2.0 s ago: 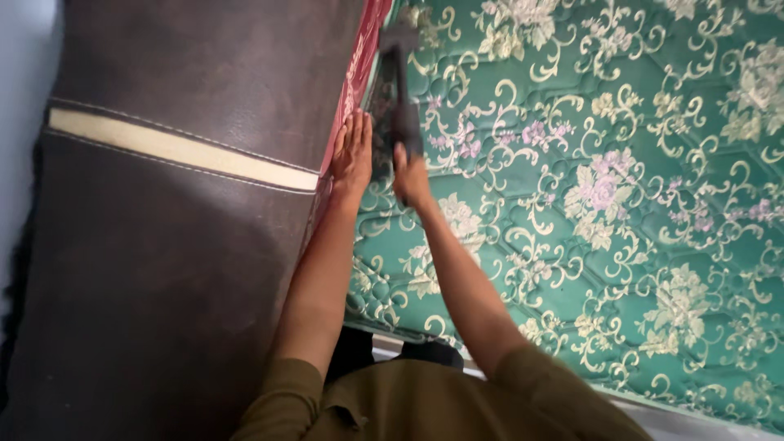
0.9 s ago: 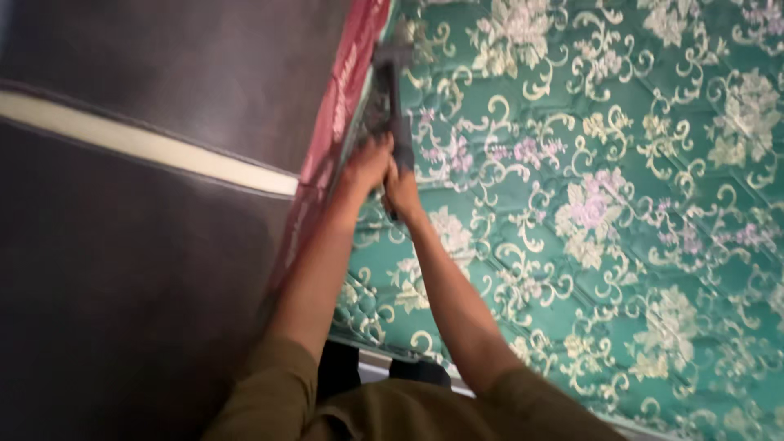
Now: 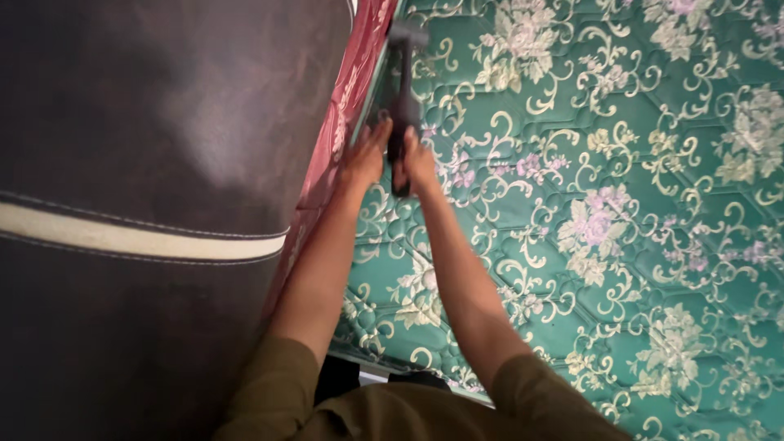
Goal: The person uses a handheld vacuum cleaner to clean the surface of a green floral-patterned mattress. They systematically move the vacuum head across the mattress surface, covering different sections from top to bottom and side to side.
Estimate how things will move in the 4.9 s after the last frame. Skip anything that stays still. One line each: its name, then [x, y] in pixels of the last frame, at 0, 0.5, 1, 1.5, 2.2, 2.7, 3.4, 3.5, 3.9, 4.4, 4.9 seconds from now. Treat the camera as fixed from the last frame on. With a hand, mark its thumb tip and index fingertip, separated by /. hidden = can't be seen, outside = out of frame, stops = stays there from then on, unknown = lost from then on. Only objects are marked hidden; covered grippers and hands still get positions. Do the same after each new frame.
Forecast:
black handheld vacuum cleaner: [405, 110] [390, 189] [389, 190] [384, 212] [387, 286] [375, 313] [372, 319] [370, 306] [369, 355] [392, 366] [397, 367]
left hand: [372, 160]/[387, 124] [354, 169]/[365, 139] [361, 225]/[378, 194] [367, 243]/[377, 219] [364, 322]/[383, 287] [352, 344]/[375, 313] [365, 353]/[375, 319] [364, 338]/[373, 305] [365, 383]/[373, 349] [387, 389]/[395, 358] [396, 393]/[400, 368]
right hand: [411, 130]/[402, 152] [391, 215]/[386, 234] [388, 218]/[383, 239] [382, 242]/[378, 263] [394, 322]/[397, 337] [382, 362]/[383, 368] [385, 359]/[383, 369] [379, 351]/[377, 358] [380, 399]/[379, 403] [411, 417]/[414, 415] [418, 406]/[427, 411]

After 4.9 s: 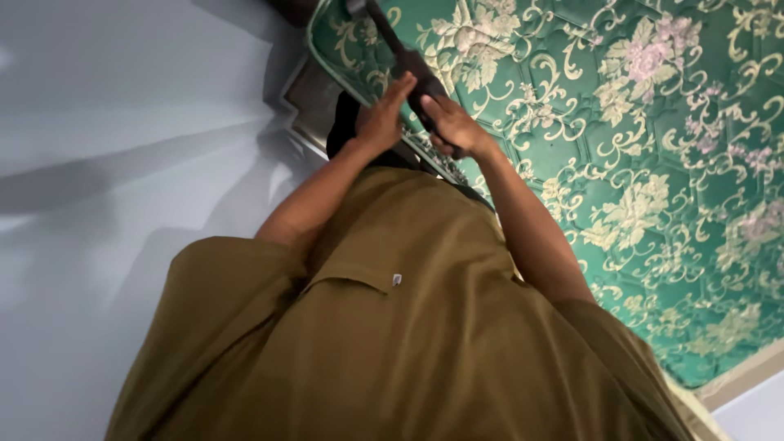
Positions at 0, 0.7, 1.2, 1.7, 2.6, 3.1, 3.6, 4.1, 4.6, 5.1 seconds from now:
black handheld vacuum cleaner: [412, 66] [413, 91] [427, 123] [408, 115] [376, 100] [397, 84] [407, 82] [420, 97] [414, 85] [405, 65]
left hand: [392, 118]/[411, 78] [414, 136]/[412, 99] [421, 152]/[427, 124] [403, 145]/[402, 116] [382, 139]/[379, 111] [395, 131]/[396, 88] [406, 130]/[407, 84] [412, 139]/[419, 95] [408, 127]/[415, 86] [404, 102]/[406, 67]
right hand: [424, 96]/[426, 116] [425, 115]/[426, 131] [443, 146]/[442, 158] [418, 141]/[420, 153] [391, 127]/[393, 141] [412, 109]/[412, 124] [422, 108]/[422, 123] [435, 118]/[434, 135] [430, 112]/[431, 126] [418, 93]/[420, 112]

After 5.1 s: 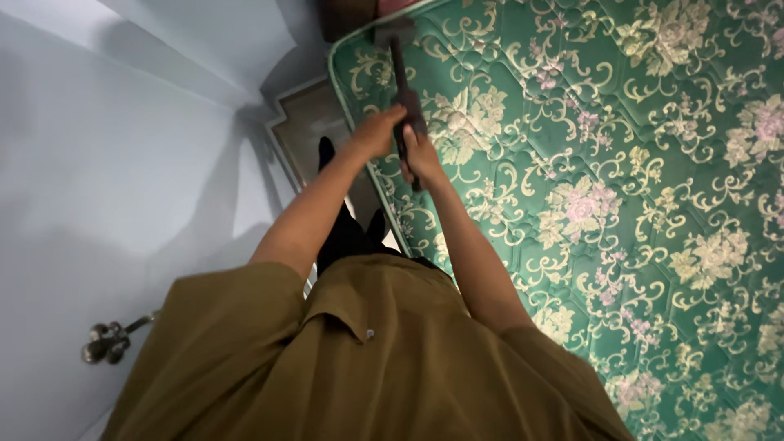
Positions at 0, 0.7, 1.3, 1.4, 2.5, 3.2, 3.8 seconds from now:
black handheld vacuum cleaner: [407, 104] [390, 148] [402, 164] [419, 189] [443, 99] [443, 74] [440, 58]
left hand: [391, 137]/[405, 110] [377, 167]/[388, 148] [383, 188]/[396, 164] [397, 215]/[415, 189] [404, 135]/[434, 105] [401, 104]/[430, 81] [406, 78]/[433, 66]
right hand: [408, 127]/[402, 146] [394, 169]/[391, 182] [408, 189]/[403, 201] [431, 216]/[425, 230] [441, 120]/[429, 137] [435, 88]/[422, 108] [432, 66]/[416, 84]

